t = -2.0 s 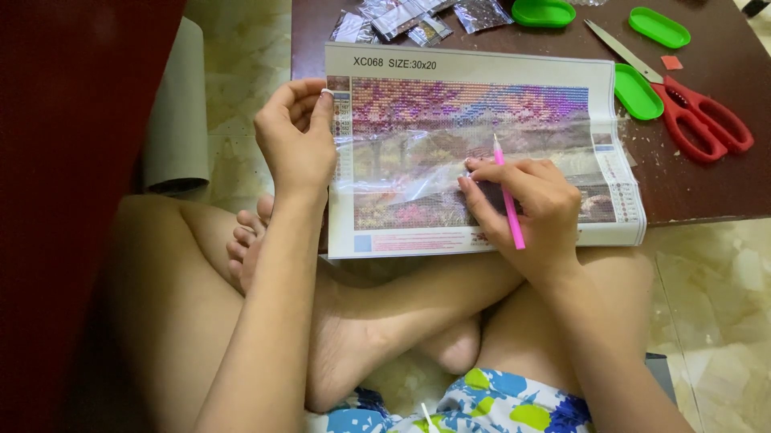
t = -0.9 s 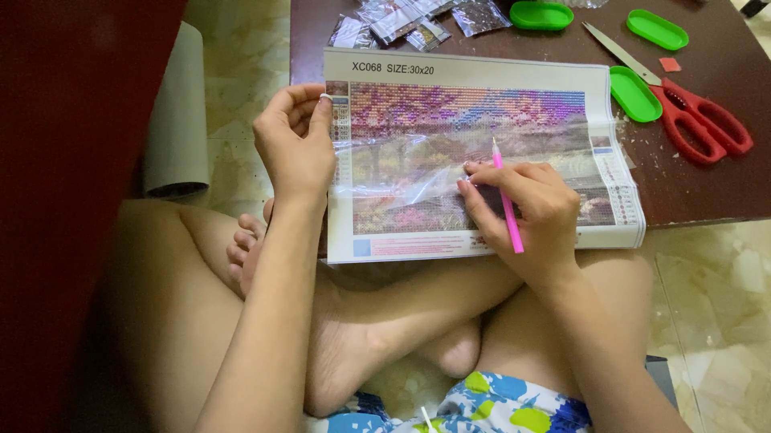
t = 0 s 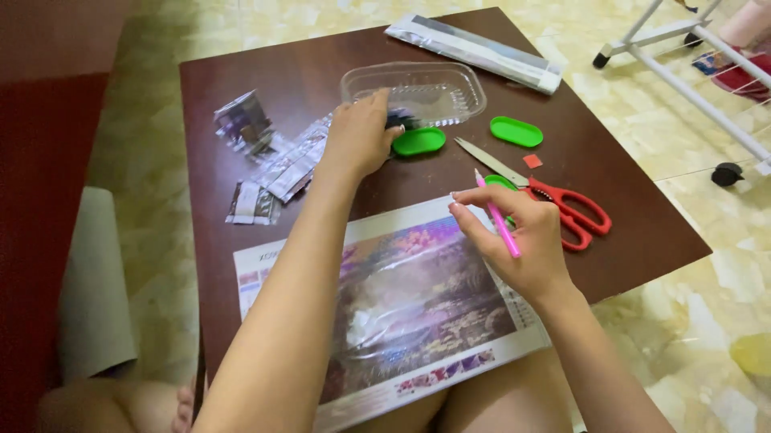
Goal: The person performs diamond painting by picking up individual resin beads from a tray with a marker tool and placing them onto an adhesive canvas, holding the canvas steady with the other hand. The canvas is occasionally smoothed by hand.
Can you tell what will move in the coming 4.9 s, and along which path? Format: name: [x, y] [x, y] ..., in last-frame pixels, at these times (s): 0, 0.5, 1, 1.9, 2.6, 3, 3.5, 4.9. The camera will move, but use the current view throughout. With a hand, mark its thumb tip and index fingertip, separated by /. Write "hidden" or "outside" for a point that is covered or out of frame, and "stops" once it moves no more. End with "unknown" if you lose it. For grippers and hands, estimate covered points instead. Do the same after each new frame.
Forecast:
pink applicator pen: [496, 216] [527, 199] [615, 177] [600, 185] [597, 186] [596, 187] [598, 190] [586, 183]
small clear bag of beads: [395, 118] [406, 108] [555, 165] [543, 167] [541, 168] [540, 168] [543, 168] [412, 131]
left hand: [397, 132]/[383, 94] [389, 115]/[398, 118] [528, 141]/[550, 147] [512, 184]/[519, 143] [510, 182]/[517, 142] [509, 182]/[516, 143] [513, 182]/[518, 144] [394, 125]/[401, 131]
right hand: [458, 210]/[459, 208] [484, 186]/[486, 184] [567, 157]/[583, 169] [539, 190]/[578, 182] [539, 189]/[576, 185] [540, 188]/[576, 184] [540, 188]/[577, 184] [535, 172]/[559, 177]

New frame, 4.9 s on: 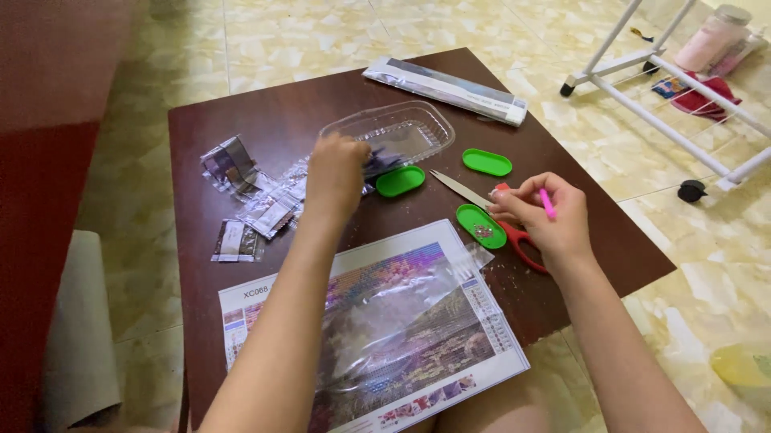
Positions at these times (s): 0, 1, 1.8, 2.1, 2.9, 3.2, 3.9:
diamond painting canvas: [377, 333] [393, 317] [389, 288] [395, 280] [391, 281] stops
pink applicator pen: [546, 201] [537, 206] [459, 271] [451, 282] [436, 276] [417, 280] [428, 266]
green oval tray: [481, 226] [500, 210] [405, 281] [396, 295] [376, 295] [353, 300] [322, 333]
left hand: [359, 155]/[366, 160] [427, 318]/[427, 272] [300, 272]/[262, 260] [276, 259]/[232, 258] [308, 292]/[266, 263] stops
right hand: [498, 193]/[521, 196] [496, 224]/[529, 209] [413, 292]/[437, 274] [406, 303]/[424, 284] [401, 293]/[405, 279] [376, 298]/[386, 280] [390, 259]/[363, 240]

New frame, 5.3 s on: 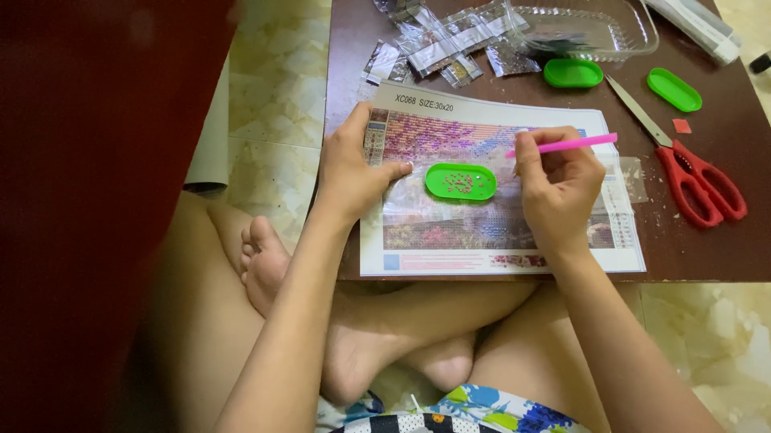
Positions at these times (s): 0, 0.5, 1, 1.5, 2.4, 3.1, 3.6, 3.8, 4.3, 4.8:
pink applicator pen: [563, 146] [540, 129] [515, 124] [486, 134] [493, 134] [474, 142] [461, 148] stops
left hand: [413, 172]/[393, 123] [410, 176]/[391, 114] [420, 166]/[394, 108] [375, 115]/[397, 123] [375, 115]/[398, 123] [403, 168]/[391, 122] stops
right hand: [523, 134]/[519, 149] [498, 119]/[502, 129] [488, 113]/[477, 123] [454, 127]/[449, 133] [462, 122]/[453, 130] [443, 134]/[438, 142] [432, 145]/[428, 147] [432, 143]/[427, 147] [432, 149]/[427, 154] [427, 146]/[423, 149]

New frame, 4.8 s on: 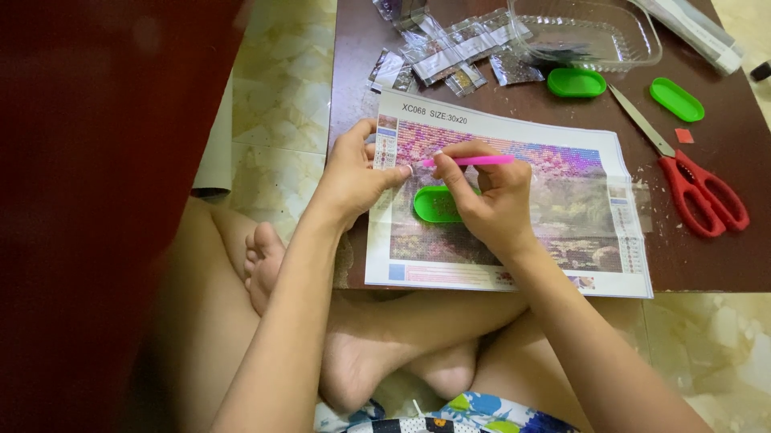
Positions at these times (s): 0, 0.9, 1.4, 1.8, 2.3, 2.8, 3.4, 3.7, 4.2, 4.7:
pink applicator pen: [467, 161] [512, 192] [504, 194] [480, 167] [466, 169] [462, 169] [461, 169] [460, 170] [511, 188] [500, 187]
right hand: [438, 156]/[434, 159] [484, 183]/[476, 192] [477, 186]/[472, 199] [448, 159]/[442, 167] [437, 160]/[433, 165] [434, 161]/[429, 167] [435, 161]/[431, 166] [434, 161]/[431, 168] [482, 177]/[474, 192] [473, 178]/[467, 192]

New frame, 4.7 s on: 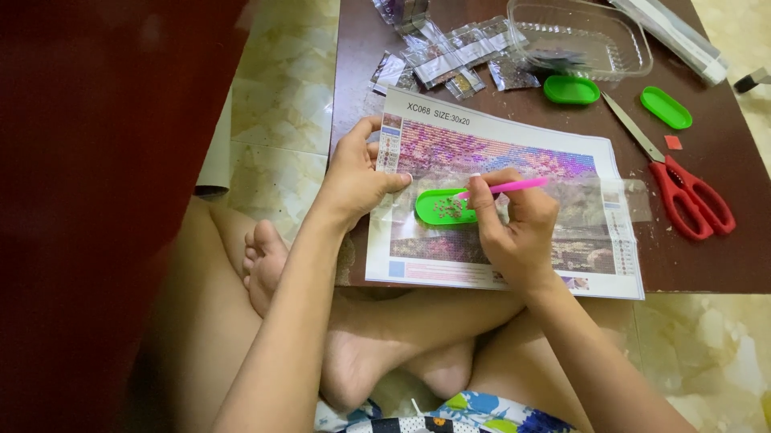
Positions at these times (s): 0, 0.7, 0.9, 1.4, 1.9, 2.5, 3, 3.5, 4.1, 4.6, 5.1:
pink applicator pen: [500, 188] [453, 169] [451, 168] [449, 169] [447, 169] [446, 169] [509, 168] [500, 190] [497, 178] [450, 165] [449, 165]
right hand: [474, 178]/[468, 192] [423, 160]/[421, 164] [422, 162]/[419, 164] [421, 161]/[418, 163] [419, 163]/[417, 164] [419, 162]/[417, 163] [474, 157]/[464, 165] [473, 181]/[467, 191] [462, 169]/[454, 179] [422, 156]/[418, 165] [420, 156]/[415, 162]

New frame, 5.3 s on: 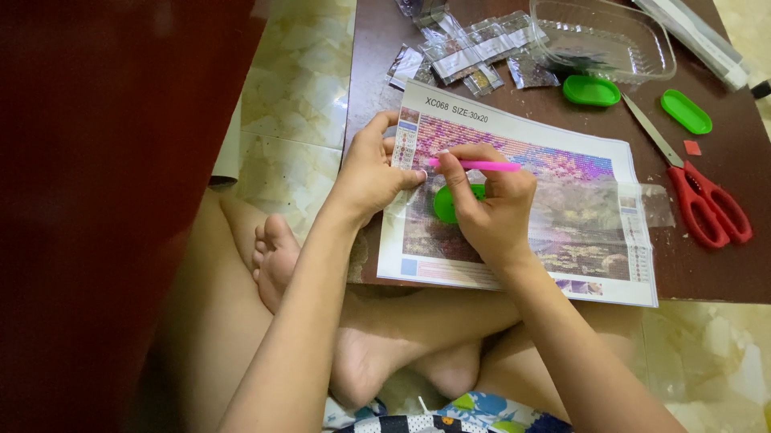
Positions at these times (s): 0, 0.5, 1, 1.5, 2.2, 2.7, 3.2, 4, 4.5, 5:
pink applicator pen: [473, 165] [512, 166] [523, 187] [523, 183] [483, 158] [480, 157] [477, 159] [476, 159] [493, 152] [542, 170]
right hand: [444, 153]/[439, 160] [478, 152]/[467, 163] [492, 178]/[483, 192] [491, 170]/[483, 184] [454, 148]/[446, 160] [452, 147]/[447, 159] [449, 149]/[444, 163] [451, 148]/[444, 159] [461, 141]/[452, 153] [510, 157]/[502, 168]

